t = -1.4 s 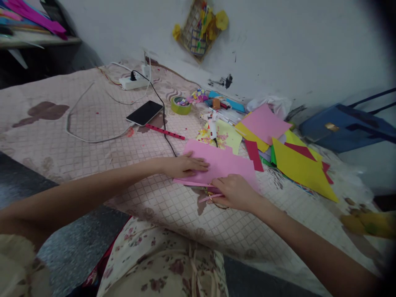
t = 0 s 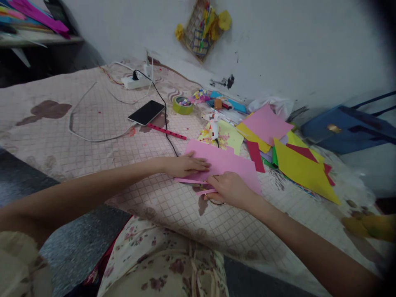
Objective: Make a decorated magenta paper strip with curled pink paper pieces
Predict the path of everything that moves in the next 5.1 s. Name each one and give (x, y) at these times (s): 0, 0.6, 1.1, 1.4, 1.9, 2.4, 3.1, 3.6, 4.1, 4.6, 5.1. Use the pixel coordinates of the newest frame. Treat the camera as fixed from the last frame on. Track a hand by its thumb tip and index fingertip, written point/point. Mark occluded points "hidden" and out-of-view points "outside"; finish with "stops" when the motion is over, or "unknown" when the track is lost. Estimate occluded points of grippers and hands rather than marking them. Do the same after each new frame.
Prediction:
large pink paper sheet: (222, 164) (221, 163) (222, 162) (222, 162) (222, 163) (225, 163) (243, 173) (243, 173) (243, 173) (243, 173) (222, 173)
gold metal scissors: (207, 193) (205, 191) (203, 190) (202, 190) (200, 189) (204, 191) (215, 196) (265, 161) (267, 172) stops
narrow pink paper strip: (207, 191) (206, 191) (205, 191) (204, 190) (201, 188) (199, 185) (218, 186) (215, 161) (227, 153) (224, 157) (222, 132)
left hand: (200, 175)/(212, 172) (199, 174)/(212, 173) (199, 174)/(213, 172) (198, 173)/(212, 172) (199, 173)/(211, 172) (200, 170)/(213, 167) (208, 178)/(205, 180) (225, 156)/(215, 158) (232, 152)/(227, 152) (227, 159)/(220, 161) (221, 138)/(216, 140)
right hand: (206, 196)/(212, 186) (204, 194)/(210, 185) (203, 196)/(210, 184) (203, 194)/(209, 184) (201, 193)/(207, 184) (205, 194)/(210, 185) (218, 194)/(222, 183) (269, 163)/(268, 163) (233, 142)/(225, 150) (242, 144)/(240, 152) (231, 162)/(237, 155)

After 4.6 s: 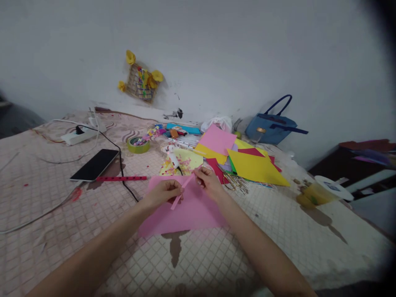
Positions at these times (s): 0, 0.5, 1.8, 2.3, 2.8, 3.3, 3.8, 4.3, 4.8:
large pink paper sheet: (184, 208) (184, 206) (197, 161) (200, 163) (206, 158) (217, 145) (220, 145) stops
narrow pink paper strip: (184, 187) (172, 167) (179, 189) (186, 212) (190, 204) (195, 192) (193, 195) (185, 193) (185, 197)
white marker pen: hidden hidden hidden hidden hidden hidden (184, 144) (191, 136) (208, 173)
left hand: (186, 190)/(181, 194) (171, 174)/(169, 176) (184, 186)/(181, 190) (191, 212)/(186, 214) (190, 211)/(186, 214) (186, 213)/(186, 209) (186, 213)/(187, 209) (187, 196)/(183, 200) (189, 195)/(185, 197)
right hand: (195, 170)/(197, 176) (196, 187)/(200, 178) (189, 177)/(180, 189) (205, 157)/(210, 154) (214, 146)/(216, 145) (208, 134)/(208, 135) (187, 147)/(188, 144) (194, 141)/(193, 140) (202, 177)/(196, 183)

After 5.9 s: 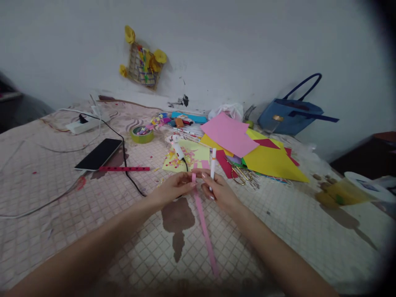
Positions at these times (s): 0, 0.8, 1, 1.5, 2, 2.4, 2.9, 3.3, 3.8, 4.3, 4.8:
narrow pink paper strip: (203, 223) (181, 220) (178, 217) (178, 222) (178, 224) (178, 225) (178, 225) (177, 225) (178, 224) (185, 221) (185, 222)
white marker pen: (213, 167) (202, 177) (199, 179) (193, 181) (191, 182) (190, 181) (190, 183) (189, 183) (200, 180) (190, 178) (191, 175)
left hand: (199, 185)/(198, 182) (193, 184)/(188, 189) (193, 185)/(188, 191) (195, 189)/(189, 195) (194, 187)/(191, 188) (193, 186)/(190, 189) (193, 186)/(191, 191) (192, 184)/(191, 188) (191, 184)/(188, 187) (185, 177)/(184, 180) (188, 181)/(184, 183)

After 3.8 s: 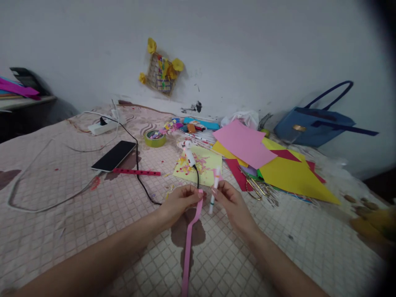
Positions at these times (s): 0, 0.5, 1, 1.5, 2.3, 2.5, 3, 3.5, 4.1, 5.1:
narrow pink paper strip: (189, 239) (196, 237) (196, 238) (196, 241) (196, 243) (195, 245) (192, 246) (190, 249) (187, 246) (174, 248)
white marker pen: (214, 191) (204, 189) (204, 184) (201, 189) stops
left hand: (205, 195)/(201, 197) (198, 187)/(196, 190) (201, 191)/(196, 192) (204, 196)/(201, 193) (203, 194)/(200, 194) (203, 196)/(201, 194) (204, 195)/(201, 191) (204, 196)/(200, 193) (204, 195)/(200, 193) (203, 194)/(198, 196)
right hand: (214, 190)/(213, 191) (216, 193)/(205, 187) (211, 194)/(206, 193) (210, 198)/(205, 194) (209, 201)/(198, 191) (209, 200)/(199, 192) (207, 198)/(201, 194) (205, 199)/(202, 196) (205, 196)/(203, 198) (209, 200)/(201, 193)

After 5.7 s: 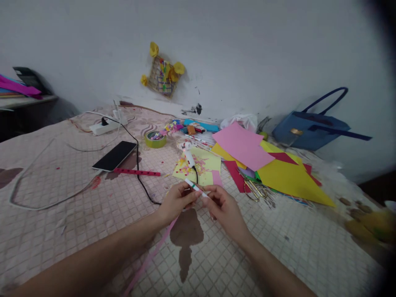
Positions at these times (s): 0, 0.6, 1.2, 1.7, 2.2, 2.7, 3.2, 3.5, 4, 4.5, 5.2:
narrow pink paper strip: (158, 246) (162, 239) (165, 236) (167, 234) (165, 235) (162, 234) (164, 233) (167, 231) (169, 233) (174, 229) (177, 224)
white marker pen: (199, 191) (200, 190) (200, 191) (203, 189) (200, 191) (205, 197) (201, 195) (200, 191) stops

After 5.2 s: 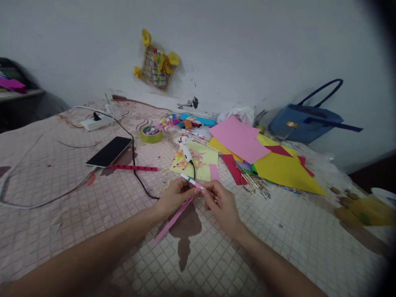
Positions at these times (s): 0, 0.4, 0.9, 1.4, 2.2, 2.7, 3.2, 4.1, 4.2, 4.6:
narrow pink paper strip: (175, 217) (176, 217) (178, 210) (178, 210) (178, 209) (182, 208) (183, 206) (185, 205) (186, 204) (189, 202)

